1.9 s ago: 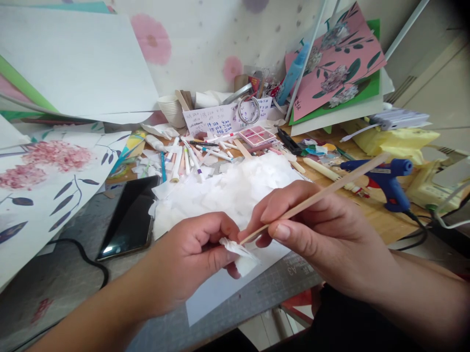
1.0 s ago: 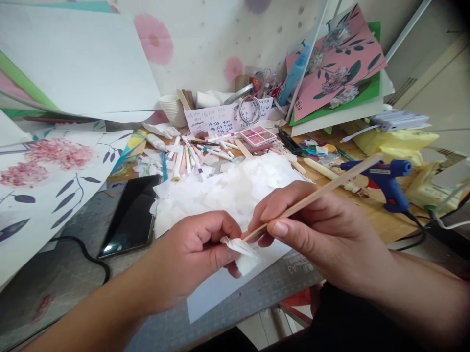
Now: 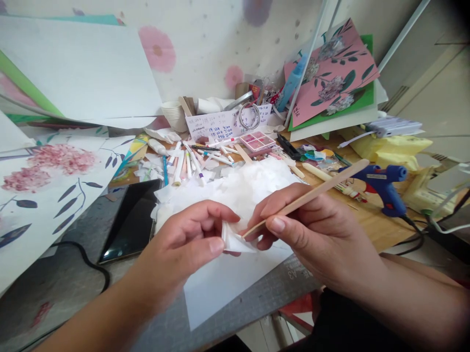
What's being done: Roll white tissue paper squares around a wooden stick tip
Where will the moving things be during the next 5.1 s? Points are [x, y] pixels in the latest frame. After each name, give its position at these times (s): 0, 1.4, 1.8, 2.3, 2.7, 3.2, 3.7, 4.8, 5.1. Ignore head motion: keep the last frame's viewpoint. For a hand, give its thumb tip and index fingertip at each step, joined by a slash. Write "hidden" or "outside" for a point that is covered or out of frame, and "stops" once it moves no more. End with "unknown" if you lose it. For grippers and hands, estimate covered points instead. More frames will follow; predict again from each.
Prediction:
wooden craft stick: [306, 198] [313, 203] [313, 205] [312, 206] [314, 206] [314, 206] [329, 222] [330, 212] [332, 230]
white tissue square: [236, 241] [240, 265] [239, 268] [239, 272] [239, 272] [239, 273] [241, 274] [247, 243] [244, 245]
left hand: [231, 240]/[237, 222] [236, 243]/[233, 252] [237, 246]/[234, 257] [239, 249]/[234, 258] [241, 250]/[234, 260] [241, 252]/[234, 261] [241, 250]/[234, 258] [243, 245]/[234, 256] [237, 241]/[234, 251]
right hand: [267, 226]/[270, 233] [270, 232]/[268, 231] [276, 233]/[271, 228] [271, 236]/[269, 232] [273, 238]/[267, 234] [268, 233]/[268, 232] [265, 250]/[267, 252] [266, 239]/[272, 244] [259, 248]/[255, 254]

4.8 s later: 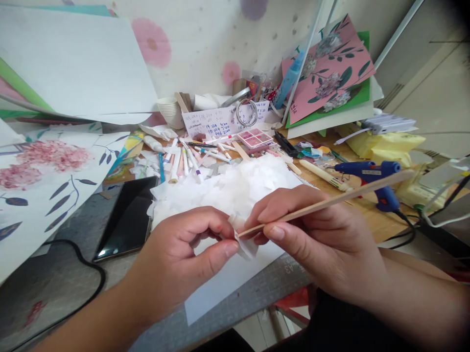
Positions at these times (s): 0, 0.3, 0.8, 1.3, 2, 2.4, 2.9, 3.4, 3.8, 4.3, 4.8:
wooden craft stick: [324, 204] [326, 222] [313, 202] [317, 211] [309, 196] [293, 197] [289, 196] [286, 195] [284, 196] [283, 200] [290, 200]
white tissue square: [243, 238] [240, 240] [242, 243] [236, 232] [235, 229] [235, 227] [234, 229] [234, 231] [229, 241] [224, 243] [232, 240]
left hand: [240, 239]/[231, 251] [233, 236]/[230, 246] [231, 234]/[227, 250] [226, 232]/[228, 250] [222, 227]/[229, 239] [222, 231]/[234, 241] [221, 233]/[234, 242] [220, 233]/[232, 247] [221, 231]/[226, 246] [217, 223]/[215, 233] [219, 218]/[219, 231]
right hand: [262, 232]/[267, 237] [254, 242]/[251, 247] [256, 228]/[259, 232] [253, 231]/[251, 233] [257, 220]/[263, 224] [247, 221]/[249, 227] [246, 224]/[248, 228] [245, 223]/[249, 227] [247, 222]/[254, 230] [252, 225]/[257, 232] [267, 218]/[270, 223]

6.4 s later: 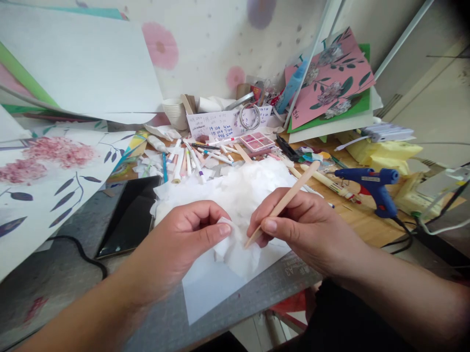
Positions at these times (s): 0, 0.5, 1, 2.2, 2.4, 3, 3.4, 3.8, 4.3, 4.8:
wooden craft stick: [283, 203] [281, 202] [288, 188] [325, 196] [333, 232] [330, 249] [332, 250] [339, 246] [308, 244] [323, 206]
white tissue square: [231, 244] [226, 240] [221, 227] [226, 230] [222, 229] [219, 227] [224, 228] [229, 228] [231, 230] [231, 223]
left hand: [232, 224]/[226, 231] [231, 221]/[225, 230] [228, 212]/[221, 224] [236, 225]/[231, 207] [229, 217]/[224, 229] [226, 211]/[225, 228] [227, 214]/[230, 226] [228, 217]/[227, 220] [239, 232]/[233, 236] [228, 218]/[225, 227]
right hand: [260, 224]/[260, 226] [261, 222]/[260, 226] [270, 207]/[272, 211] [277, 219]/[275, 214] [271, 245]/[262, 240] [264, 248]/[256, 249] [265, 244]/[257, 245] [260, 239]/[253, 245] [256, 234]/[250, 244] [274, 218]/[278, 223]

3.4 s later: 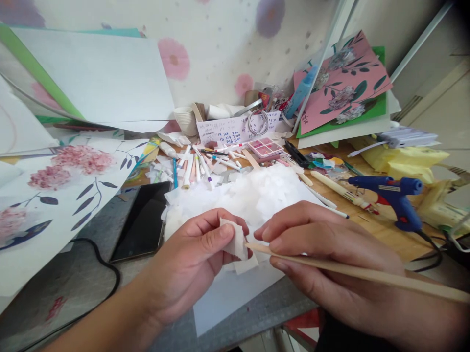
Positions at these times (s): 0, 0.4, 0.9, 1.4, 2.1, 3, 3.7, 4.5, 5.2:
wooden craft stick: [352, 272] [360, 268] [324, 262] [340, 221] [327, 195] [333, 233] [340, 223] [348, 224] [350, 225]
white tissue square: [234, 240] [240, 239] [240, 239] [241, 233] [228, 222] [239, 242] [241, 248] stops
left hand: [238, 225]/[240, 237] [239, 228]/[237, 230] [249, 242]/[242, 245] [238, 227]/[235, 237] [232, 221]/[220, 236] [245, 244]/[241, 249] [244, 247]/[250, 262] stops
right hand: [277, 259]/[269, 261] [272, 253]/[266, 260] [267, 247]/[262, 258] [286, 231]/[291, 237] [291, 203]/[295, 207] [279, 254]/[284, 258] [289, 249]/[296, 244] [294, 251]/[301, 249] [296, 251]/[301, 252]

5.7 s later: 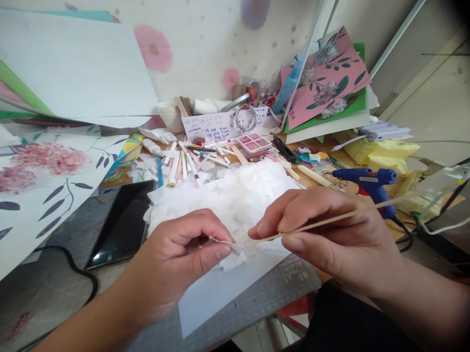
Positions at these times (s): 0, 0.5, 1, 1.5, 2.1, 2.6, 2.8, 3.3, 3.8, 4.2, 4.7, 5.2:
wooden craft stick: [329, 221] [337, 224] [336, 227] [324, 224] [310, 217] [324, 189] [323, 182] [316, 172] [328, 182] [253, 216] [290, 195] [262, 221]
white tissue square: [228, 244] [227, 243] [228, 245] [227, 250] [225, 239] [225, 227] [225, 225] [207, 209] hidden hidden hidden hidden
stack of white tissue squares: [232, 261] [232, 261] [232, 261] [232, 261] [232, 261] [232, 261] [232, 261] [232, 261] [232, 261] [232, 261] [232, 261] [217, 256]
left hand: [230, 245]/[230, 255] [226, 244]/[223, 253] [227, 244]/[226, 253] [230, 242]/[222, 247] [222, 235]/[219, 249] [216, 230]/[211, 237] [213, 226]/[208, 235] [211, 209]/[219, 204] [185, 207]/[193, 210] [228, 264]/[221, 250] [192, 203]/[176, 211] [218, 258]/[223, 255]
right hand: [280, 248]/[285, 248] [275, 249]/[281, 254] [273, 251]/[277, 257] [266, 251]/[272, 256] [258, 238]/[261, 241] [283, 203]/[287, 202] [286, 191]/[292, 192] [285, 181]/[287, 183] [288, 181]/[291, 186] [238, 228]/[238, 234] [261, 207]/[264, 216] [246, 228]/[249, 245]

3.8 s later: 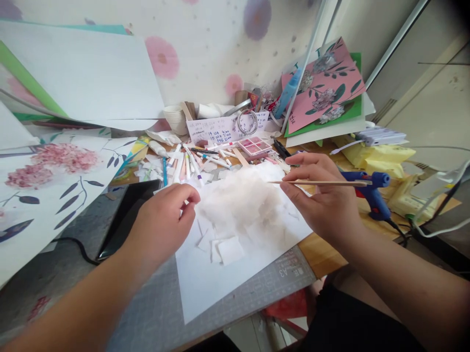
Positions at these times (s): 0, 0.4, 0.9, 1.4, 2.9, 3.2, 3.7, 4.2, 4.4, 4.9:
wooden craft stick: [321, 183] [252, 214] [285, 194] [259, 218] [262, 202] [286, 173] [258, 204] [272, 204] [272, 199] [288, 179]
stack of white tissue squares: [230, 250] [230, 250] [230, 250] [218, 250] [210, 218] [208, 221] [202, 222] [198, 262] [195, 258] [197, 255]
left hand: [189, 204]/[196, 207] [228, 259]/[222, 246] [196, 201]/[180, 208] [218, 253]/[223, 251] [219, 215]/[213, 204] [222, 216]/[216, 205] [216, 212]/[204, 216] [218, 247]/[208, 254] [218, 237]/[210, 247] [213, 224]/[207, 231]
right hand: [285, 182]/[287, 186] [238, 224]/[238, 230] [258, 204]/[261, 212] [244, 224]/[247, 239] [240, 223]/[250, 226] [265, 186]/[263, 178] [233, 226]/[242, 227] [239, 236]/[252, 229] [246, 214]/[254, 219] [272, 187]/[261, 198]

